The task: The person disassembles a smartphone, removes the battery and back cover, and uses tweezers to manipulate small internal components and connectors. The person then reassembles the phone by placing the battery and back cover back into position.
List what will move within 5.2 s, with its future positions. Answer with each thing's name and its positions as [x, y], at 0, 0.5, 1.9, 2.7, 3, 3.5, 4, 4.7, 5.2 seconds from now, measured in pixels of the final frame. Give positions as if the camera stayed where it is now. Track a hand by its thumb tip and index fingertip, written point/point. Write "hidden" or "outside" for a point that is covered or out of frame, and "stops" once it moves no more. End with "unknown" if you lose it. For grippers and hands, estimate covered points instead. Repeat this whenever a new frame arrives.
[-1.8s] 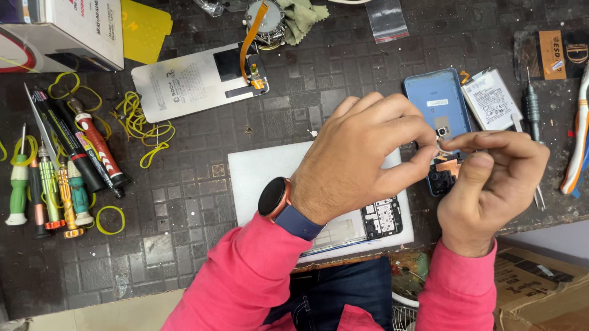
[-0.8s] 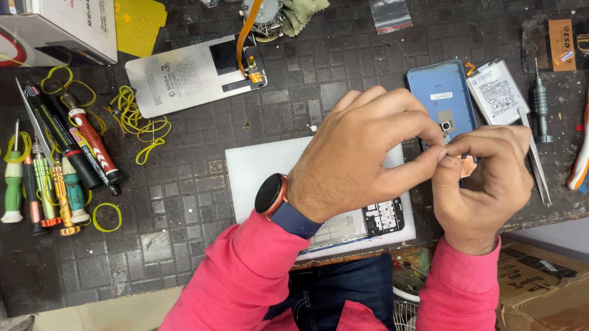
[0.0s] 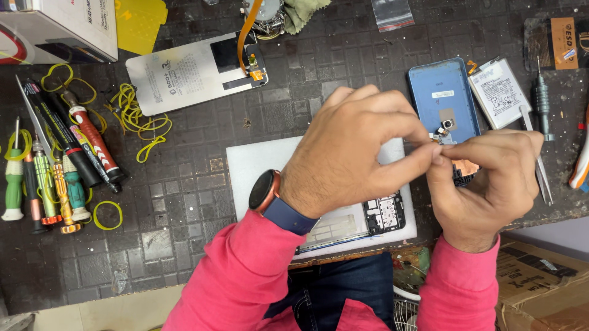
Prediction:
small orange flex cable: [440, 149] [435, 143] hidden hidden hidden hidden [381, 174] hidden hidden
left hand: [431, 155]/[417, 151] [430, 149]/[418, 139] [394, 180]/[395, 172] [371, 175]/[372, 175] [372, 176]/[371, 177] [370, 171]/[367, 174] [376, 175]/[375, 176] [367, 173]/[374, 178] [369, 174]/[373, 180]
right hand: [434, 146]/[452, 152] [436, 148]/[456, 148] [523, 139]/[521, 146] [511, 137]/[513, 147] [513, 138]/[512, 147] [508, 135]/[512, 140] [506, 134]/[509, 140] [505, 130]/[507, 140] [503, 133]/[502, 141]

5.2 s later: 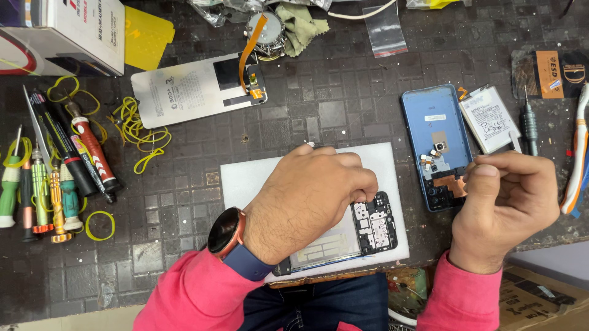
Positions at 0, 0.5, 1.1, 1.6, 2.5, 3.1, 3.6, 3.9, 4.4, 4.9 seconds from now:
metal tweezers: [516, 144] [516, 144] [516, 144] [523, 175] [481, 201] [444, 224] [440, 220] [440, 218] [438, 222] [437, 222]
left hand: [360, 195]/[363, 201] [360, 196]/[362, 202] [354, 196]/[360, 199] [354, 195]/[360, 199] [354, 197]/[357, 202] [348, 201]/[353, 204] stops
right hand: [489, 160]/[488, 167] [486, 159]/[489, 167] [510, 167]/[511, 171] [526, 200]/[534, 187] [529, 218]/[526, 224] [406, 210]/[426, 213] [402, 205]/[420, 213] [400, 204]/[419, 213] [393, 207]/[418, 212] [391, 203]/[419, 210]

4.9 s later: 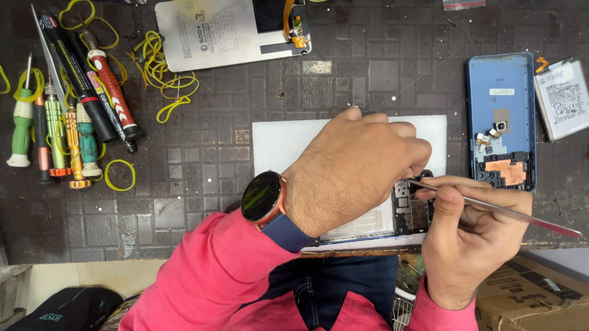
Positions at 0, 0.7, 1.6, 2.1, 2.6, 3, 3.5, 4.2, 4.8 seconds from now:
left hand: [392, 172]/[406, 173] [398, 169]/[402, 166] [396, 167]/[397, 168] [401, 170]/[397, 169] [403, 170]/[398, 169] [403, 170]/[398, 166] [408, 171]/[396, 166] [404, 178]/[393, 167] [405, 178]/[394, 168]
right hand: [446, 182]/[475, 193] [453, 186]/[478, 194] [448, 184]/[474, 195] [449, 185]/[474, 195] [448, 183]/[472, 192] [446, 185]/[472, 193] [468, 191]/[483, 196] stops

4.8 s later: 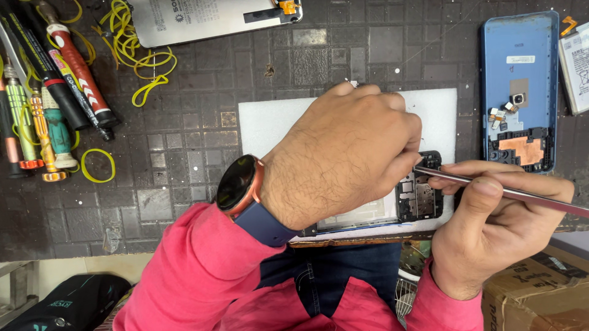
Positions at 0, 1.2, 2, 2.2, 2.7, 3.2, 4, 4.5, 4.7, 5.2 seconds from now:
left hand: [411, 161]/[398, 150] [402, 154]/[395, 154] [406, 156]/[399, 157] [397, 155]/[394, 158] [399, 155]/[396, 156] [396, 158]/[397, 157] [398, 156]/[394, 156] [405, 153]/[397, 153] stops
right hand: [483, 181]/[498, 182] [488, 183]/[498, 181] [483, 188]/[499, 181] [483, 189]/[500, 181] [483, 188]/[497, 181] [478, 175]/[496, 180] [460, 172]/[488, 184] stops

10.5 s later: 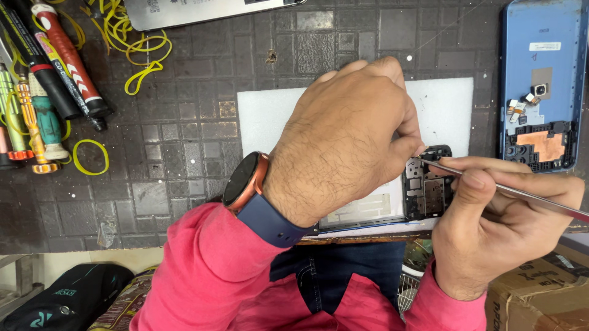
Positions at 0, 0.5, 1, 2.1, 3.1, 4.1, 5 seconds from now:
small orange flex cable: [419, 155] [423, 157] hidden hidden [417, 155] hidden [415, 115]
left hand: [415, 147]/[401, 148] [415, 148]/[405, 148] [409, 147]/[400, 148] [409, 150]/[397, 152] [407, 159]/[400, 149] [407, 155]/[399, 147] [387, 162]/[412, 105]
right hand: [471, 176]/[501, 185] [473, 171]/[503, 182] [469, 174]/[501, 182] [489, 178]/[513, 176] [489, 186]/[514, 182] [496, 185]/[513, 181] [475, 168]/[499, 174]

